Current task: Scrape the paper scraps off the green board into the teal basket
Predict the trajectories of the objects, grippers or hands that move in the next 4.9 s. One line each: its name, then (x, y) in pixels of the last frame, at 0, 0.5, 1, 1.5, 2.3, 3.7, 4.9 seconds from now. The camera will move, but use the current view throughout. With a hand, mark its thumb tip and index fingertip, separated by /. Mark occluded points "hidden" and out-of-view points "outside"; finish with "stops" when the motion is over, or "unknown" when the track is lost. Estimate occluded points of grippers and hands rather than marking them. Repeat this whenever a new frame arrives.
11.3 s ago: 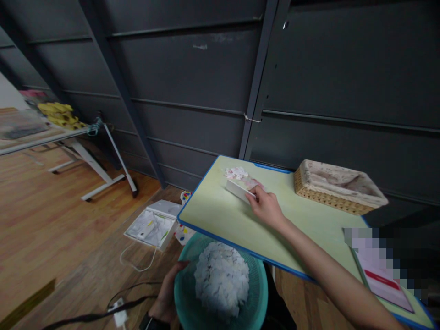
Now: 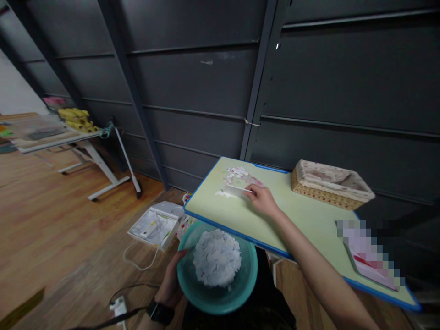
white scraper card: (239, 190) (235, 195) (230, 220) (226, 227) (227, 222) (239, 179) (239, 179)
small clump of white paper scraps: (223, 193) (222, 195) (215, 214) hidden hidden hidden hidden
left hand: (191, 252)/(196, 252) (191, 252)/(193, 252) (190, 248)/(192, 251) (188, 247)/(190, 252) (184, 251)/(186, 251) (191, 255)/(196, 254) (191, 256)/(197, 252)
right hand: (247, 192)/(245, 194) (245, 197)/(241, 199) (243, 223)/(237, 225) (238, 227)/(233, 228) (242, 220)/(239, 223) (247, 176)/(243, 173) (247, 178)/(243, 176)

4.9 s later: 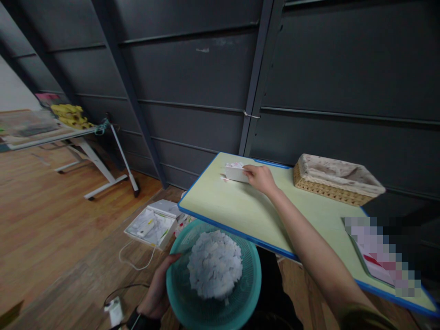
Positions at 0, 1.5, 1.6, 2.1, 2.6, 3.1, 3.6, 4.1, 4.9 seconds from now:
left hand: (185, 256)/(192, 252) (187, 255)/(191, 246) (186, 255)/(190, 246) (186, 255)/(189, 245) (185, 255)/(188, 243) (186, 257)/(190, 248) (186, 256)/(191, 247) (185, 257)/(192, 251) (185, 256)/(190, 255)
right hand: (246, 173)/(242, 171) (240, 174)/(235, 171) (239, 175)/(235, 172) (241, 174)/(237, 172) (240, 175)/(236, 173) (239, 174)/(234, 172) (241, 174)/(237, 172) (242, 175)/(238, 176) (253, 174)/(250, 175)

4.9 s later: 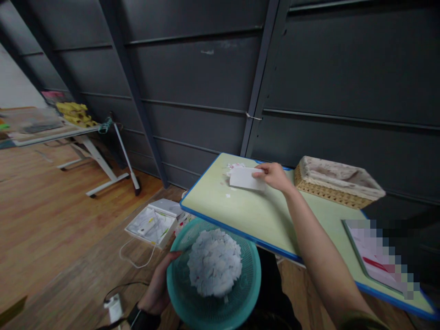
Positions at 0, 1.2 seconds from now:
white scraper card: (247, 179) (233, 227)
right hand: (254, 175)/(251, 175) (248, 233)/(239, 231)

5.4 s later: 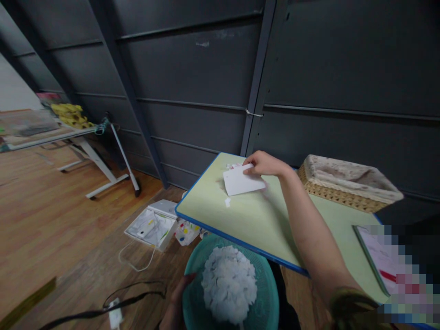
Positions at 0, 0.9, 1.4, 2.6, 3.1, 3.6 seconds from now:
teal plastic basket: (230, 288) (221, 287) (214, 285) (216, 284) (221, 292) (245, 301)
white scraper card: (243, 181) (242, 188) (239, 188) (242, 235) (247, 207) (198, 190)
left hand: (198, 274)/(208, 271) (188, 269)/(194, 270) (184, 267)/(188, 267) (181, 265)/(188, 267) (190, 270)/(192, 275) (216, 279)/(215, 285)
right hand: (247, 173)/(241, 172) (247, 180)/(241, 180) (245, 182)/(240, 181) (261, 246)/(251, 239) (264, 214)/(257, 209) (209, 205)/(204, 199)

